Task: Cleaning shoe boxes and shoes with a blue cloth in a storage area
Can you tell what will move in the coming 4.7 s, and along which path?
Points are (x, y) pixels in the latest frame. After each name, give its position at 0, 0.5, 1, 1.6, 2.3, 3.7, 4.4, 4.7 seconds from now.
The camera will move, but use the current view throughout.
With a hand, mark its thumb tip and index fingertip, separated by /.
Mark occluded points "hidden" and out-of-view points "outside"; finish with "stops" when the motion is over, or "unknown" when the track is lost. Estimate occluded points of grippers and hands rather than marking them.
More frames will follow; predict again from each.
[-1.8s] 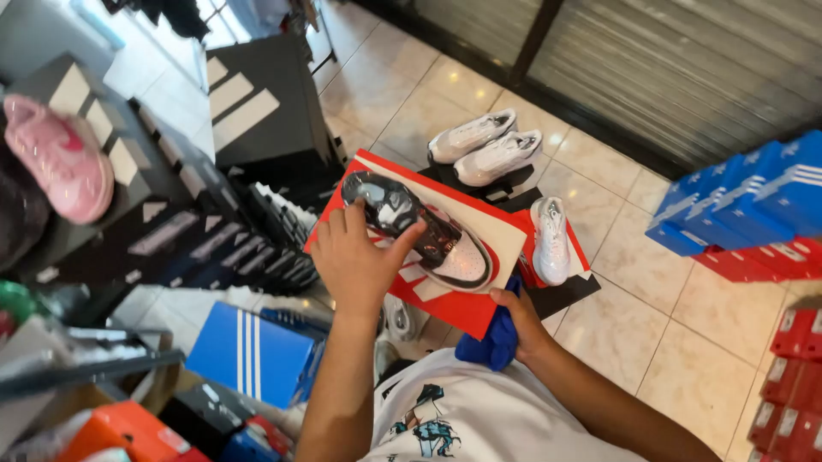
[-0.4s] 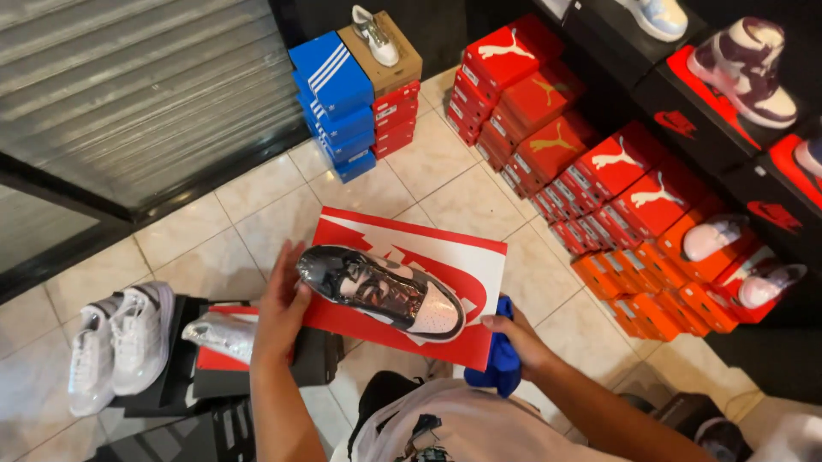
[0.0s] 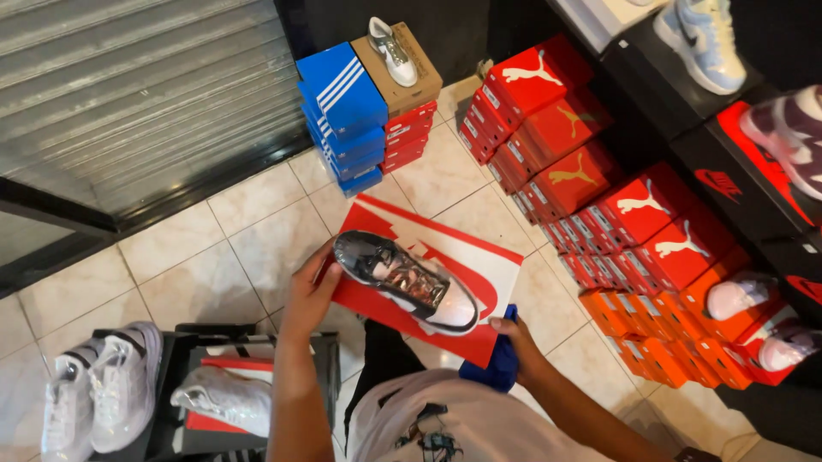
blue cleaning cloth: (496, 363) (438, 220) (414, 189) (412, 189) (419, 183) outside outside outside
red Nike shoe box: (424, 282) (403, 137) (390, 106) (399, 103) (376, 94) (410, 245) hidden hidden
black and white plastic-wrapped sneaker: (406, 280) (382, 142) (370, 107) (383, 104) (370, 93) (406, 230) hidden hidden
left hand: (338, 268)/(338, 241) (352, 108)/(339, 101) (355, 81)/(342, 64) (375, 69)/(363, 45) (360, 72)/(349, 45) outside outside outside
right hand: (498, 325)/(485, 318) (438, 183)/(450, 179) (403, 162)/(416, 158) (405, 164)/(406, 171) (412, 167)/(419, 167) outside outside outside

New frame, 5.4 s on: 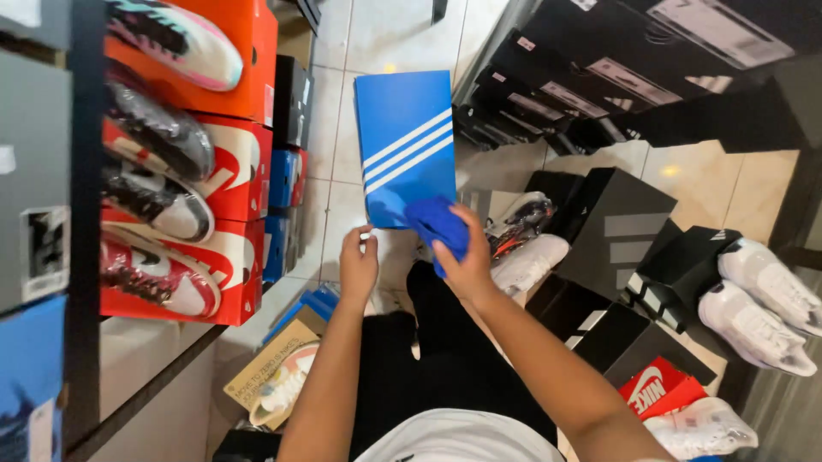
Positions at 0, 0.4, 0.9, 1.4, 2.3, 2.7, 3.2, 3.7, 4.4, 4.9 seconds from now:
blue cleaning cloth: (437, 228) (382, 165) (357, 136) (371, 68) (381, 63) (436, 87) (441, 230) (463, 211) (468, 165) (311, 152)
blue Adidas shoe box: (406, 148) (401, 134) (400, 135) (401, 125) (403, 131) (403, 131) (420, 131) (429, 133) (420, 135) (327, 114)
left hand: (374, 239)/(374, 229) (385, 205)/(355, 184) (398, 196)/(363, 181) (405, 181)/(341, 186) (386, 177)/(358, 172) (388, 178)/(360, 170) (391, 170)/(360, 161) (397, 171)/(370, 160) (381, 176)/(366, 155) (289, 198)/(252, 164)
right hand: (433, 241)/(451, 208) (384, 189)/(378, 164) (357, 158)/(345, 136) (337, 97)/(328, 83) (376, 52)/(389, 54) (444, 108)/(437, 88) (453, 206)/(449, 207) (464, 191)/(475, 187) (443, 179)/(475, 157) (317, 180)/(312, 166)

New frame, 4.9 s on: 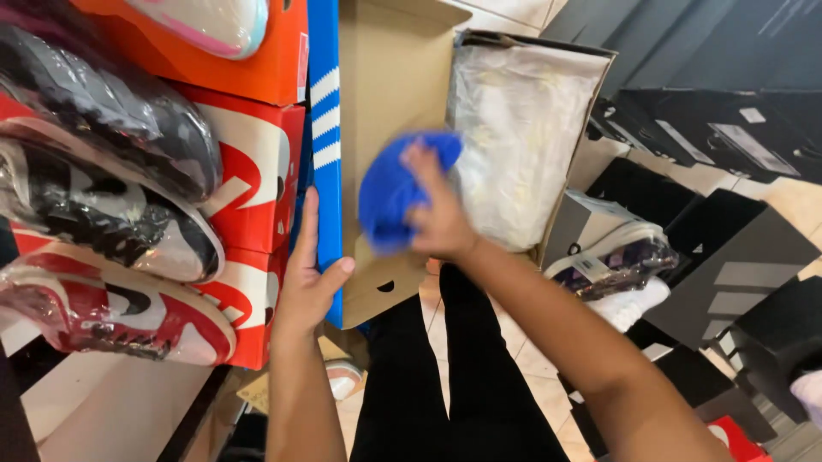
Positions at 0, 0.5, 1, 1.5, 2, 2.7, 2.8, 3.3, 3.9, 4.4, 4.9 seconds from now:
blue cleaning cloth: (396, 190) (391, 162) (393, 209) (553, 382) (542, 326) outside outside outside outside outside outside
blue Adidas shoe box: (452, 157) (452, 183) (452, 192) (489, 217) (451, 230) (480, 395) (503, 419) outside outside outside outside
left hand: (354, 263)/(311, 195) (354, 251)/(325, 196) (349, 248)/(324, 194) (431, 298)/(423, 240) (451, 249)/(409, 217) outside/(506, 390) outside/(569, 452) outside outside outside outside
right hand: (394, 234)/(390, 209) (383, 214)/(385, 168) (373, 238)/(386, 213) (568, 383)/(559, 385) (510, 292)/(510, 261) outside outside outside outside outside outside

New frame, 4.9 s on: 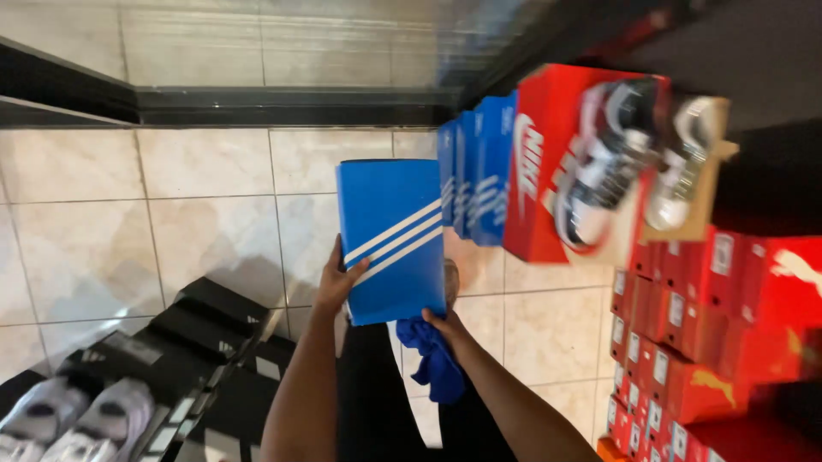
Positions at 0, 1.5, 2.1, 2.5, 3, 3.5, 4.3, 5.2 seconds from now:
blue cleaning cloth: (432, 359) (416, 243) (316, 353) outside outside outside outside outside
blue Adidas shoe box: (392, 240) (405, 153) (320, 261) (320, 261) (320, 261) hidden hidden hidden
left hand: (369, 260)/(338, 237) (382, 183)/(370, 176) (311, 355)/(298, 333) outside outside outside outside outside
right hand: (417, 310)/(428, 296) (416, 214)/(421, 216) (315, 354)/(311, 345) outside outside outside outside outside

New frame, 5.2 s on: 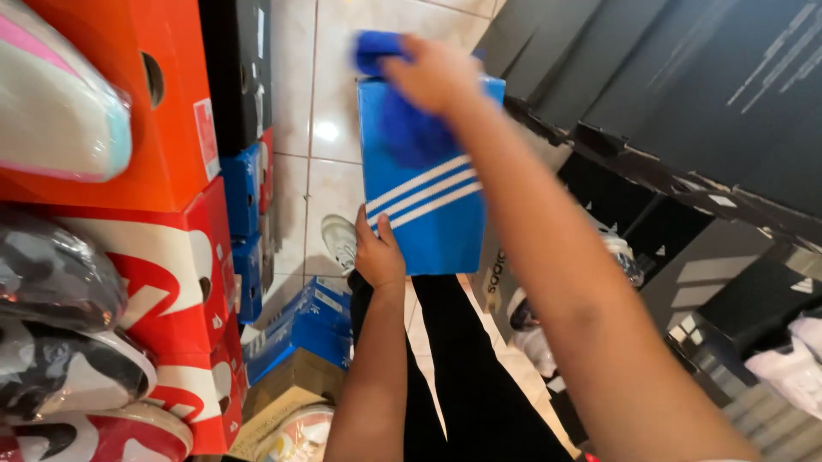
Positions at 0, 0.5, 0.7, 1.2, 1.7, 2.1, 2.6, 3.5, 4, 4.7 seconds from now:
blue cleaning cloth: (408, 109) (414, 168) (439, 148) (498, 178) (473, 251) (412, 263) (429, 296) (375, 131) (381, 271) (351, 288)
blue Adidas shoe box: (426, 180) (424, 162) (428, 163) (438, 153) (421, 152) (416, 146) (428, 155) (435, 171) (435, 165) (392, 195)
left hand: (385, 217)/(362, 207) (380, 208)/(360, 198) (378, 212)/(364, 198) (382, 205)/(366, 180) (391, 197)/(359, 179) (391, 196)/(357, 178) (392, 206)/(362, 182) (353, 108)/(351, 90) (370, 255)/(369, 242) (258, 310)/(277, 243)
right hand: (391, 64)/(403, 49) (419, 202)/(411, 196) (426, 171)/(423, 155) (474, 186)/(498, 155) (495, 230)/(508, 215) (437, 240)/(429, 229) (436, 286)/(426, 275) (436, 213)/(476, 176) (458, 201)/(487, 167) (407, 278)/(392, 257)

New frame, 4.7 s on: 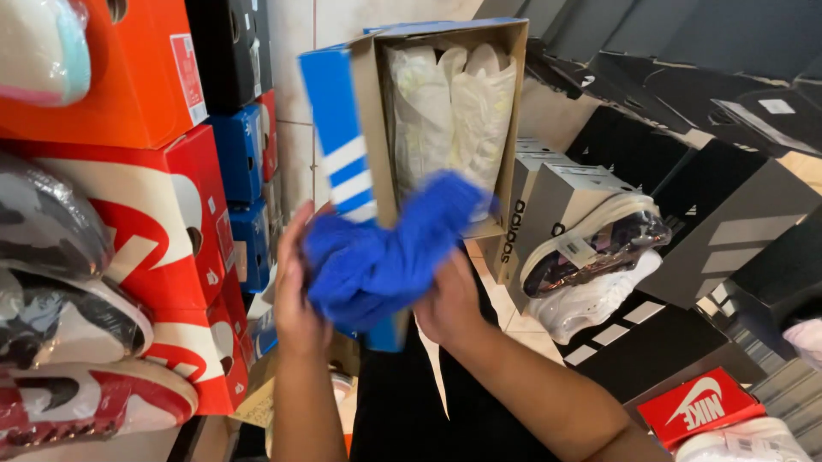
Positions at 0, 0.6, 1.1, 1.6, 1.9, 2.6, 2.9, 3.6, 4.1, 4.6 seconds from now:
blue cleaning cloth: (379, 257) (345, 249) (314, 200) (402, 260) (584, 349) (504, 342) outside outside outside outside
blue Adidas shoe box: (430, 148) (391, 145) (386, 138) (388, 144) (453, 182) (424, 267) (458, 408) outside outside outside
left hand: (293, 260)/(311, 204) (304, 231)/(259, 182) (302, 230)/(255, 182) (337, 257)/(283, 201) (423, 220)/(375, 187) (389, 273)/(347, 227) (416, 439)/(383, 367) outside outside outside
right hand: (433, 256)/(418, 236) (347, 286)/(336, 261) (312, 236)/(301, 209) (408, 257)/(400, 246) (549, 298)/(555, 274) (475, 308)/(488, 245) (504, 452)/(492, 403) outside outside outside

